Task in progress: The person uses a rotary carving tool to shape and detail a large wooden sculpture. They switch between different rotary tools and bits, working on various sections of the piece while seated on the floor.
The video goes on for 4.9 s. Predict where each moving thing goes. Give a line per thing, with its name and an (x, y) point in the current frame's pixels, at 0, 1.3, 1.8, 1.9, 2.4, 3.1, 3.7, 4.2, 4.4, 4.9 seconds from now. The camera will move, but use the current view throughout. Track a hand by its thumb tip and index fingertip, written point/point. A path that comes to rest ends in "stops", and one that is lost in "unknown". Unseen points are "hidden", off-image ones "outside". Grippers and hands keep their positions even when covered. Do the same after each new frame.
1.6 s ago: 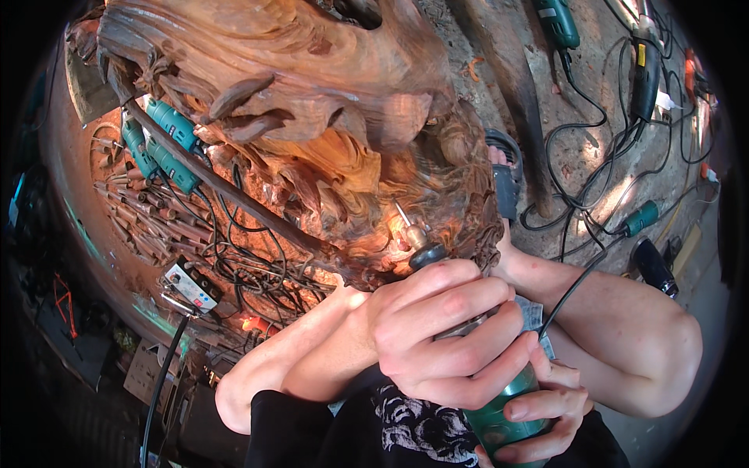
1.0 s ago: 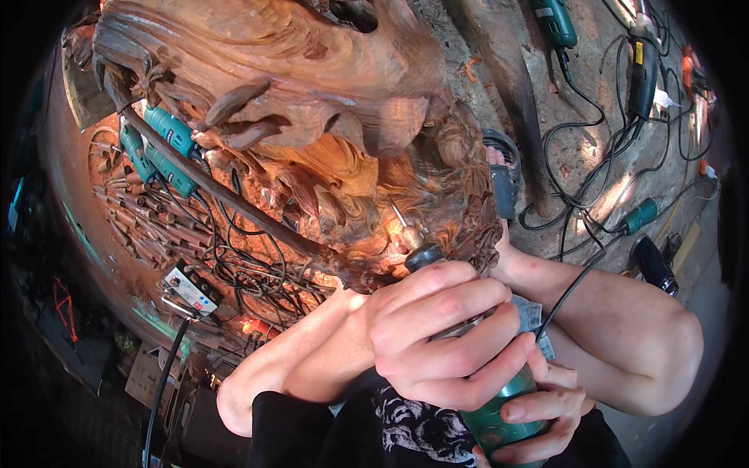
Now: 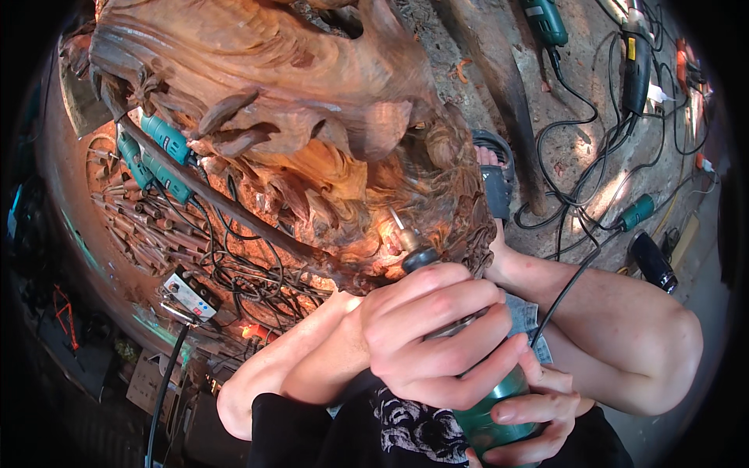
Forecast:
green rotary carving tool: (473, 367) (487, 368) (479, 364) (474, 365) (471, 365) (488, 364) (478, 364) (560, 343) (632, 231) (570, 157)
left hand: (500, 333)/(513, 330) (513, 343)/(509, 332) (512, 344)/(506, 332) (508, 342)/(504, 337) (509, 341)/(501, 334) (517, 343)/(513, 332) (509, 348)/(504, 337) (567, 336)/(568, 319) (648, 251)/(645, 215) (565, 145)/(563, 124)
right hand: (470, 458)/(484, 454) (485, 459)/(498, 449) outside/(492, 456) outside/(495, 457) (482, 467)/(498, 458) (521, 353)/(508, 367) (491, 435)/(499, 433) (656, 395)/(686, 318) (692, 342)/(716, 199) (616, 204)/(621, 95)

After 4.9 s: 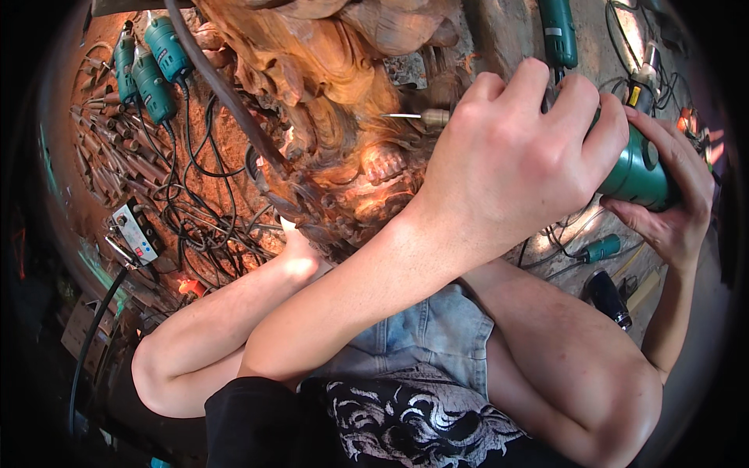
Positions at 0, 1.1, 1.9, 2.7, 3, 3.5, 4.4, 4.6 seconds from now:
green rotary carving tool: (573, 146) (560, 126) (570, 130) (572, 130) (571, 133) (562, 120) (566, 121) (568, 114)
left hand: (574, 130)/(577, 109) (566, 116)/(562, 100) (573, 111)/(571, 97) (568, 111)/(566, 90) (568, 115)/(568, 89) (558, 104)/(558, 75) (559, 105)/(558, 76) (562, 100)/(561, 71)
right hand: (606, 208)/(629, 108) (600, 189)/(623, 80) (629, 187)/(647, 90) (614, 191)/(626, 86) (611, 190)/(623, 85) (607, 180)/(612, 70) stops

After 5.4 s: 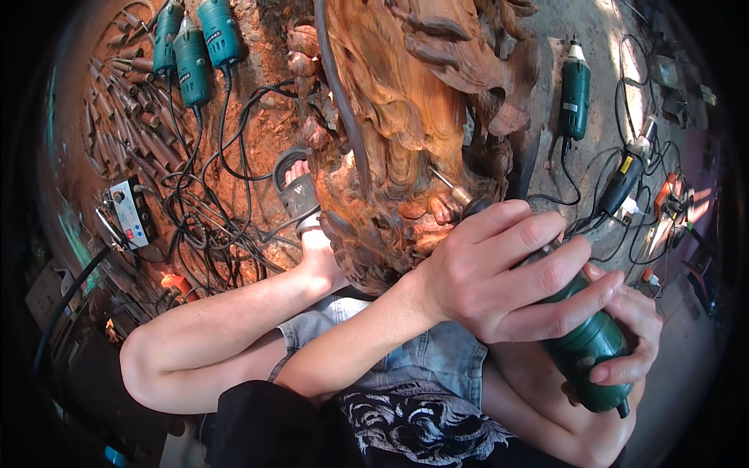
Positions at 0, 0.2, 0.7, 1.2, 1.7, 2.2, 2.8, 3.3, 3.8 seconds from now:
green rotary carving tool: (555, 302) (553, 299) (554, 296) (557, 301) (557, 300) (558, 302) (588, 376) (493, 352) (487, 347)
left hand: (570, 278)/(603, 266) (563, 262)/(592, 253) (562, 268)/(589, 251) (561, 288)/(583, 256) (561, 288)/(585, 256) (565, 284)/(589, 254) (614, 367)/(631, 350) (517, 321)/(530, 322) (517, 316)/(531, 304)
right hand: (542, 353)/(592, 372) (567, 370)/(572, 381) (564, 375)/(569, 383) (574, 374)/(575, 381) (573, 376)/(578, 382) (562, 397)/(584, 386) (592, 443)/(610, 432) (532, 405)/(554, 378) (523, 283)/(503, 296)

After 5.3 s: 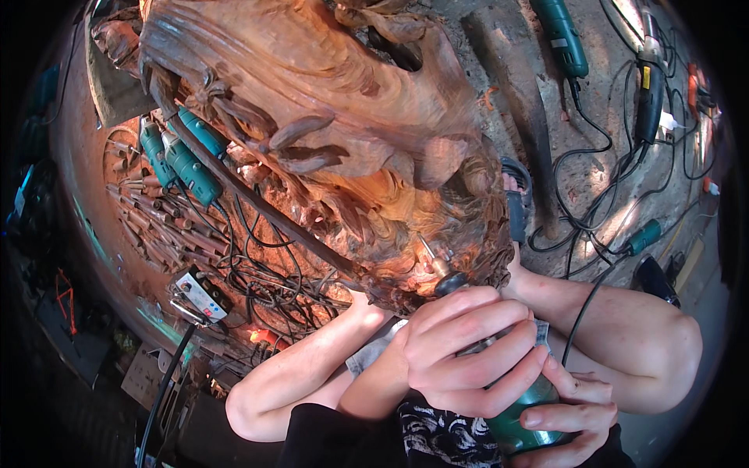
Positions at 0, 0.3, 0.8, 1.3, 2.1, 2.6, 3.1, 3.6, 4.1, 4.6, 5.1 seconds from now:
green rotary carving tool: (503, 380) (496, 367) (501, 373) (557, 357) (545, 339) (544, 339) (542, 336) (546, 341) (542, 345) (596, 347) (649, 190)
left hand: (526, 343)/(534, 346) (517, 336)/(525, 330) (528, 311)/(536, 338) (575, 327)/(593, 331) (552, 289)/(569, 294) (554, 289)/(576, 292) (556, 293)/(569, 288) (557, 296)/(577, 295) (560, 307)/(571, 300) (603, 330)/(614, 302) (611, 173)/(602, 124)
right hand: (508, 373)/(480, 407) (543, 344)/(528, 362) (527, 444)/(523, 449) (584, 400)/(604, 387) (580, 388)/(598, 378) (572, 390)/(582, 381) (579, 388)/(599, 365) (567, 399)/(600, 366) (566, 404)/(607, 359) (615, 394)/(665, 329) unknown

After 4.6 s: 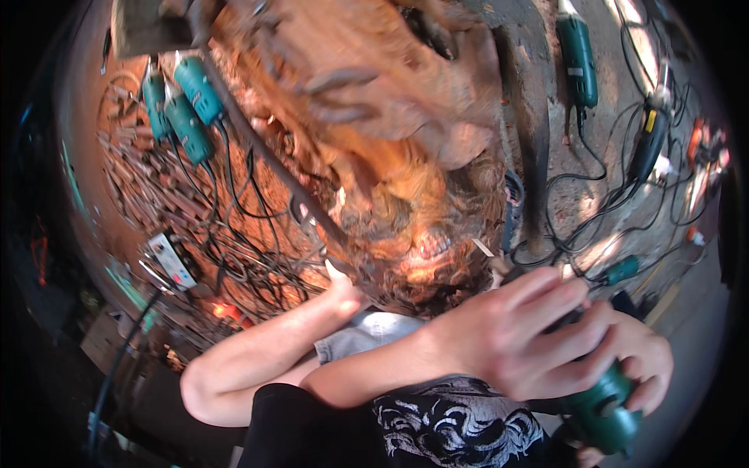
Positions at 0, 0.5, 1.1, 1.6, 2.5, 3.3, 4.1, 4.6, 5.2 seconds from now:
green rotary carving tool: (576, 365) (656, 219) (622, 209) (616, 202) (621, 212) (622, 213) (623, 202) (625, 292) (452, 392)
left hand: (589, 347)/(606, 321) (627, 196)/(632, 148) (595, 182)/(613, 141) (591, 183)/(605, 140) (586, 195)/(599, 152) (584, 192)/(599, 152) (599, 193)/(607, 153) (638, 285)/(652, 259) (480, 344)/(510, 402)

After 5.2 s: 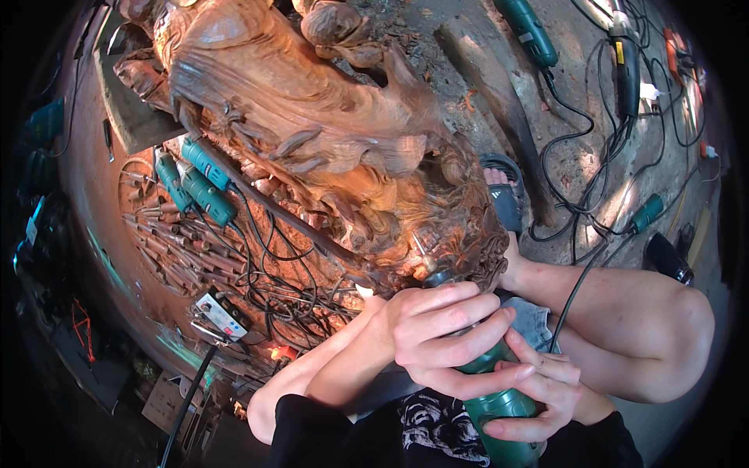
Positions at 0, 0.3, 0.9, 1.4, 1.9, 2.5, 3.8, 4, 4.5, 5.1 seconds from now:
green rotary carving tool: (482, 374) (483, 369) (484, 363) (489, 360) (496, 355) (489, 353) (561, 171) (554, 170) (547, 164) (552, 172)
left hand: (502, 324)/(532, 371) (500, 322)/(533, 367) (507, 330)/(536, 352) (512, 332)/(544, 348) (508, 323)/(551, 347) (507, 326)/(548, 332) (554, 164)/(550, 165) (546, 169)/(553, 157) (536, 162)/(546, 147) (536, 169)/(545, 152)
right hand: (494, 417)/(484, 437) (490, 412)/(478, 434) (485, 408)/(479, 429) (489, 408)/(483, 422) (515, 421)/(516, 415) (493, 426)/(498, 421) (590, 217)/(587, 132) (592, 205)/(586, 125) (589, 199)/(581, 122) (589, 207)/(584, 120)

